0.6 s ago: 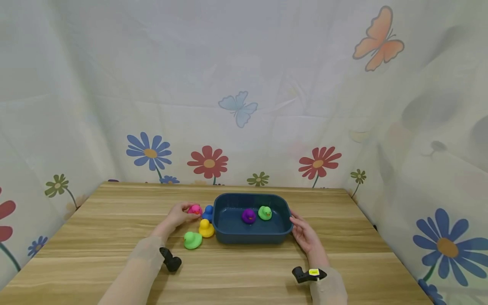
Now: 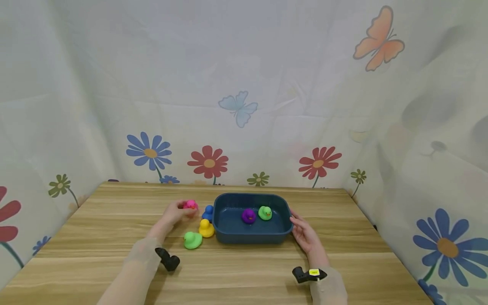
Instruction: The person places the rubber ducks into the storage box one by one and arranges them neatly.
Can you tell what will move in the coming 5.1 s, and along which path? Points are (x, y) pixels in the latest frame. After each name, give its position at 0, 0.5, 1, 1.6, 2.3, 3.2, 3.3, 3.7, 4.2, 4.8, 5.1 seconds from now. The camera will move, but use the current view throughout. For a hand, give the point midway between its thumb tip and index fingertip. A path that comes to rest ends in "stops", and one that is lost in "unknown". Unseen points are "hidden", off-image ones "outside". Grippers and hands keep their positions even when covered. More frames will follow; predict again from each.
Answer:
pink rubber duck: (191, 206) (188, 205) (186, 204) (190, 203) (202, 196) (221, 198) (223, 199) (230, 200) (235, 205) (237, 212) (237, 214)
left hand: (190, 204) (187, 203) (186, 202) (189, 201) (202, 193) (220, 197) (222, 197) (229, 199) (234, 205) (236, 213) (234, 215)

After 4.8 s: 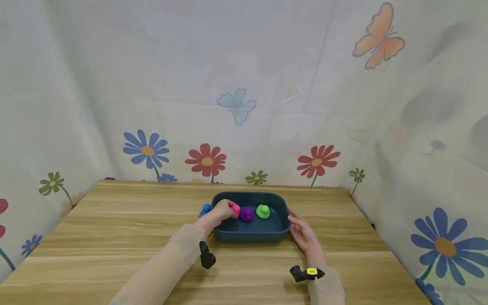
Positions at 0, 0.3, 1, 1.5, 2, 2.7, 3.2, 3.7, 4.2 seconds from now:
left hand: (233, 212) (232, 214) (232, 212) (231, 211) (219, 209) (197, 214) (191, 225) (190, 234) (187, 236)

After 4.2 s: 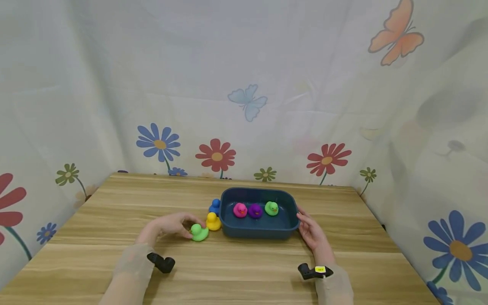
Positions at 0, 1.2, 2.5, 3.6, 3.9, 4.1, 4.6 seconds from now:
green rubber duck: (199, 232) (193, 215) (192, 208) (209, 195) (217, 193) (223, 193) (234, 194)
left hand: (197, 230) (192, 214) (190, 206) (207, 193) (215, 191) (220, 191) (231, 191)

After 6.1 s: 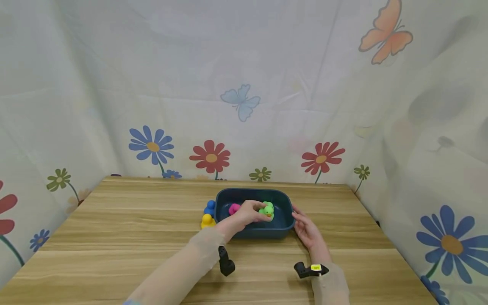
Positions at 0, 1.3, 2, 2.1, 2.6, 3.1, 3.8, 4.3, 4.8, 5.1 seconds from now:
green rubber duck: (267, 212) (273, 223) stops
left hand: (264, 211) (267, 221) (263, 222) (262, 222) (252, 214) (230, 201) (205, 200) (205, 208) (206, 214) (206, 217)

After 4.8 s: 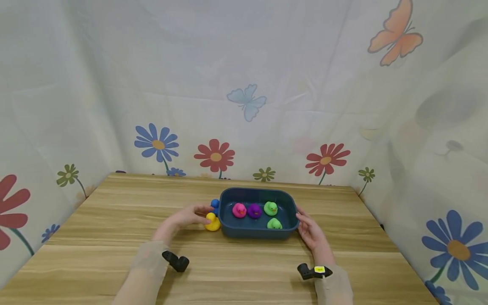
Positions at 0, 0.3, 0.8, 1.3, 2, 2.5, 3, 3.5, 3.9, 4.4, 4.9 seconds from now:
yellow rubber duck: (213, 222) (213, 222) (211, 222) (202, 216) (203, 218) (203, 217) (202, 218) (202, 216) (199, 209) (198, 204) (201, 203)
left hand: (210, 214) (210, 216) (208, 218) (197, 213) (199, 216) (199, 215) (199, 216) (201, 215) (198, 207) (197, 203) (199, 201)

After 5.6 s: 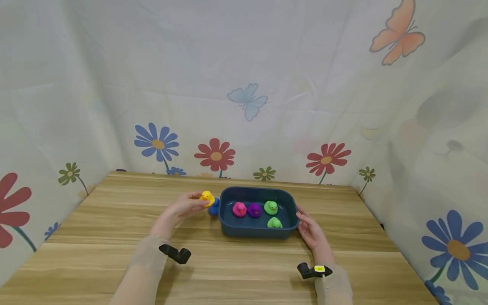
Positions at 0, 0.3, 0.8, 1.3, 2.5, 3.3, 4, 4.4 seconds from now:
yellow rubber duck: (207, 199) (213, 195) (226, 193) (239, 196) (260, 214) (260, 223) stops
left hand: (204, 196) (210, 192) (222, 190) (234, 193) (256, 212) (254, 221) (253, 220) (247, 207)

